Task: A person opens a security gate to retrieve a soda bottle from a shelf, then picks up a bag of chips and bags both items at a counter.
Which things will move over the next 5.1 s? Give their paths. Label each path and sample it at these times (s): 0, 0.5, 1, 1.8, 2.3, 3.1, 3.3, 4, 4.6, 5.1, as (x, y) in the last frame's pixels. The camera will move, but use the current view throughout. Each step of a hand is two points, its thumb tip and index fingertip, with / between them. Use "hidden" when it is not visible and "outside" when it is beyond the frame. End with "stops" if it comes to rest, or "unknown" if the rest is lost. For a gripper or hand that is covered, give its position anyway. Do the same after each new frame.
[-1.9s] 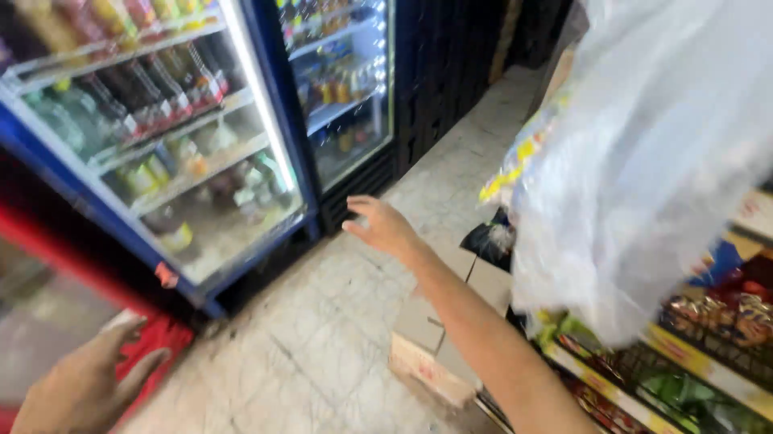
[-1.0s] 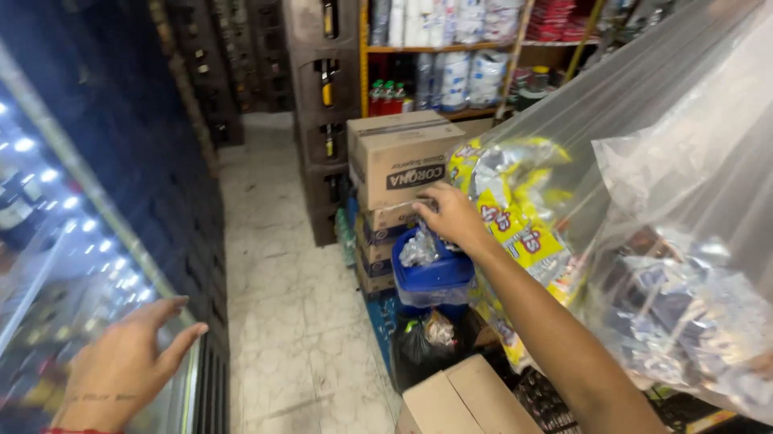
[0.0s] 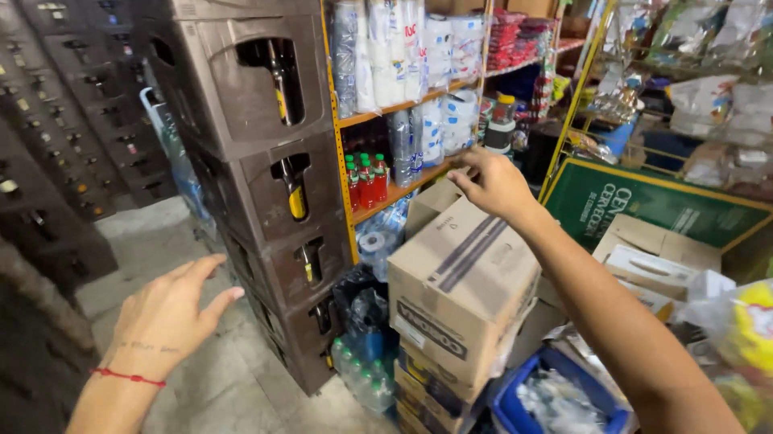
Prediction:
sleeve of gray plastic cups: (345, 58) (345, 58) (345, 58) (347, 38) (348, 45) (355, 39) (358, 39) (360, 48) (355, 63) (350, 103)
sleeve of gray plastic cups: hidden hidden hidden hidden hidden hidden hidden (357, 117) (385, 124) (400, 172)
left hand: (237, 291)/(220, 261) (273, 148)/(276, 122) (314, 114)/(315, 87) (308, 128)/(312, 105) (340, 127)/(340, 106) (316, 117)/(315, 97) (313, 116)/(311, 100) (316, 117)/(311, 96) (319, 121)/(315, 100) (364, 106)/(358, 104)
right hand: (450, 174)/(449, 166) (406, 119)/(411, 111) (363, 60)/(382, 46) (333, 67)/(357, 66) (334, 69)/(356, 68) (334, 61)/(357, 65) (341, 64)/(362, 64) (349, 77)/(371, 69) (348, 81)/(363, 79) (361, 148)/(386, 116)

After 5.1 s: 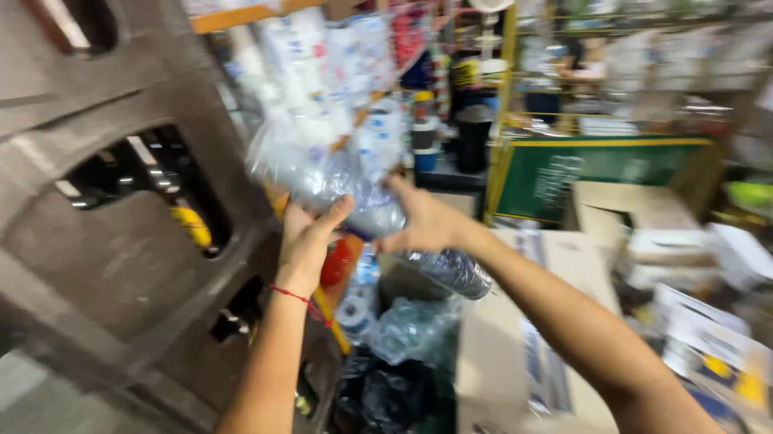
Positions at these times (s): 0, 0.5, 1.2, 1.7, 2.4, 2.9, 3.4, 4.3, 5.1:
sleeve of gray plastic cups: (324, 187) (357, 110) (478, 188) (499, 133) (522, 276) (523, 293) outside hidden hidden
sleeve of gray plastic cups: (441, 263) (547, 325) (735, 115) (654, 238) (614, 292) (600, 322) outside hidden hidden
left hand: (361, 190)/(328, 179) (397, 99)/(340, 91) (520, 221)/(462, 173) (545, 159)/(503, 112) (540, 309)/(527, 260) (530, 334)/(515, 281) outside unknown
right hand: (370, 250)/(376, 182) (536, 354)/(547, 301) (695, 186)/(715, 120) (626, 259)/(644, 222) (580, 308)/(605, 282) (564, 357)/(596, 325) outside unknown

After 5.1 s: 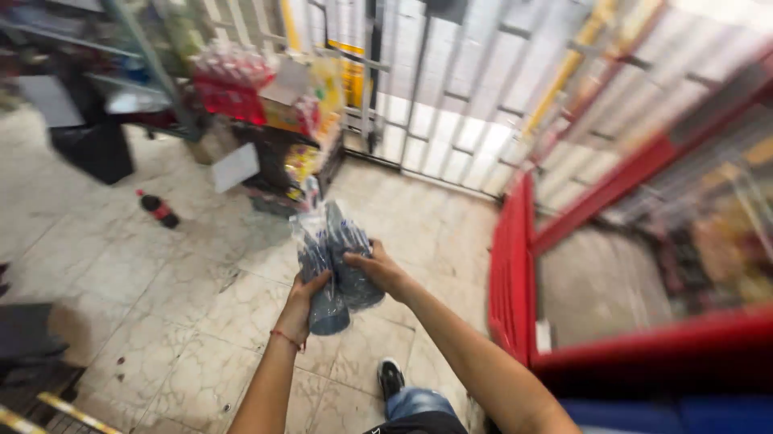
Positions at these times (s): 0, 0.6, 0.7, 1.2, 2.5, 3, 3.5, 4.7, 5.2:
sleeve of gray plastic cups: (319, 275) (186, 208) (171, 195) (161, 197) (184, 244) stops
sleeve of gray plastic cups: (351, 259) (207, 189) (189, 173) (168, 175) (197, 232) stops
left hand: (336, 263)/(320, 258) (157, 176)/(180, 203) (152, 181)/(167, 202) (151, 184)/(156, 209) (182, 242)/(178, 257) (145, 224)/(136, 238) (55, 174)/(54, 196) outside outside
right hand: (338, 252)/(359, 241) (191, 180)/(204, 175) (177, 167)/(189, 166) (158, 175)/(171, 181) (199, 229)/(211, 220) (201, 210)/(205, 201) (147, 166)/(154, 160) outside outside

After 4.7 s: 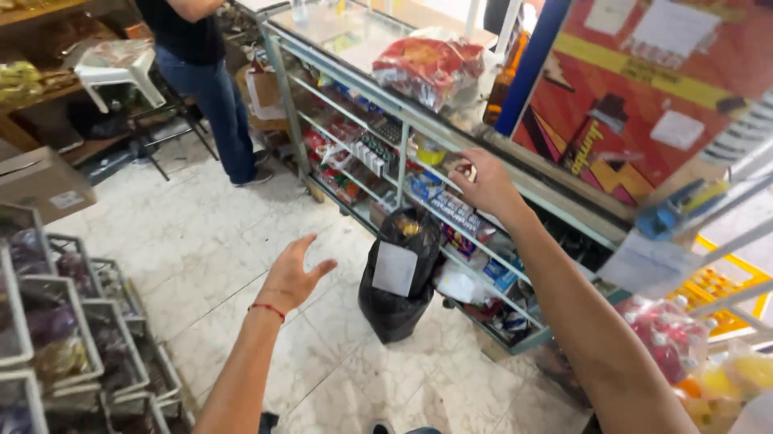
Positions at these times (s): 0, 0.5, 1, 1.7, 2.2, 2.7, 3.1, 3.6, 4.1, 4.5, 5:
red Doritos bag: (428, 69) (428, 69) (439, 75) (438, 43) (437, 162) (361, 403) outside outside stops
left hand: (335, 260)/(313, 236) (355, 115)/(351, 92) (414, 51)/(414, 57) (378, 39)/(395, 9) (343, 134)/(385, 101) (342, 364)/(370, 365) outside/(380, 433) outside (378, 431)/outside (376, 423)/outside (381, 404)/(409, 426)
right hand: (450, 174)/(457, 154) (445, 101)/(460, 87) (441, 64)/(466, 89) (407, 58)/(425, 53) (348, 160)/(362, 165) (324, 406)/(326, 410) outside outside outside outside outside

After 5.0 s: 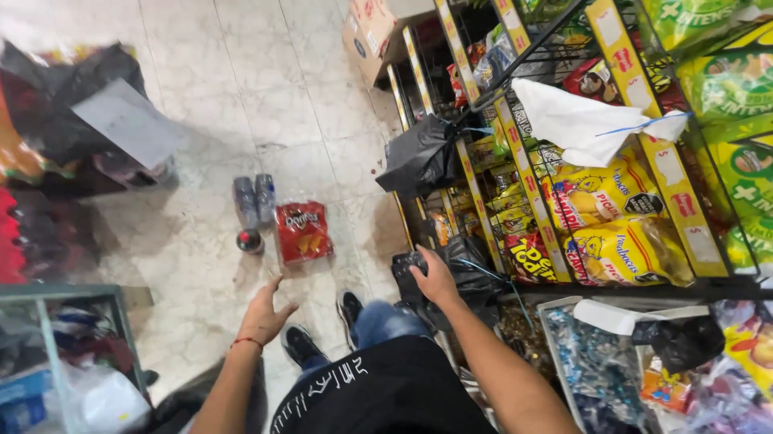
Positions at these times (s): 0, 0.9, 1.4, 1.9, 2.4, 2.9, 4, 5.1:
black plastic bag: (420, 157) (414, 150) (396, 149) (407, 149) (375, 174) (292, 178) (255, 287) (259, 239)
left hand: (298, 304)/(282, 275) (360, 263)/(338, 258) (354, 263)/(334, 262) (366, 237)/(349, 230) (355, 169)/(343, 155) (200, 165)/(192, 164) (189, 286)/(166, 290) (241, 247)/(225, 243)
right hand: (412, 264)/(419, 245) (406, 185)/(406, 183) (392, 178)/(391, 182) (402, 171)/(402, 170) (360, 156)/(355, 161) (350, 113)/(331, 119) (233, 199)/(233, 199) (221, 253)/(222, 249)

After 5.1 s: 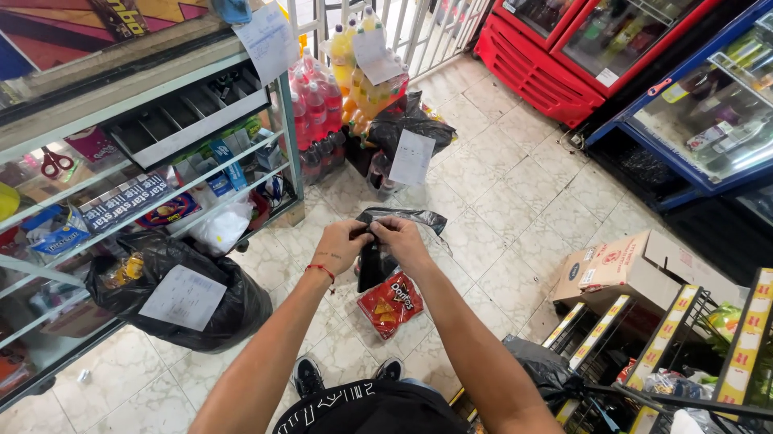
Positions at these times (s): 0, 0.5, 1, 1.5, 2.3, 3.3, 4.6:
black plastic bag: (389, 239) (377, 228) (384, 238) (383, 244) (395, 256) (385, 250) (398, 276)
left hand: (375, 235)/(372, 227) (371, 233)/(375, 225) (375, 232)/(371, 217) (376, 237)/(375, 220) (389, 239)/(390, 231) (349, 238)/(328, 218) (324, 261)/(318, 257)
right hand: (368, 223)/(369, 224) (369, 222)/(374, 217) (372, 231)/(377, 218) (375, 236)/(383, 224) (384, 230)/(392, 217) (456, 232)/(447, 225) (460, 300)/(457, 299)

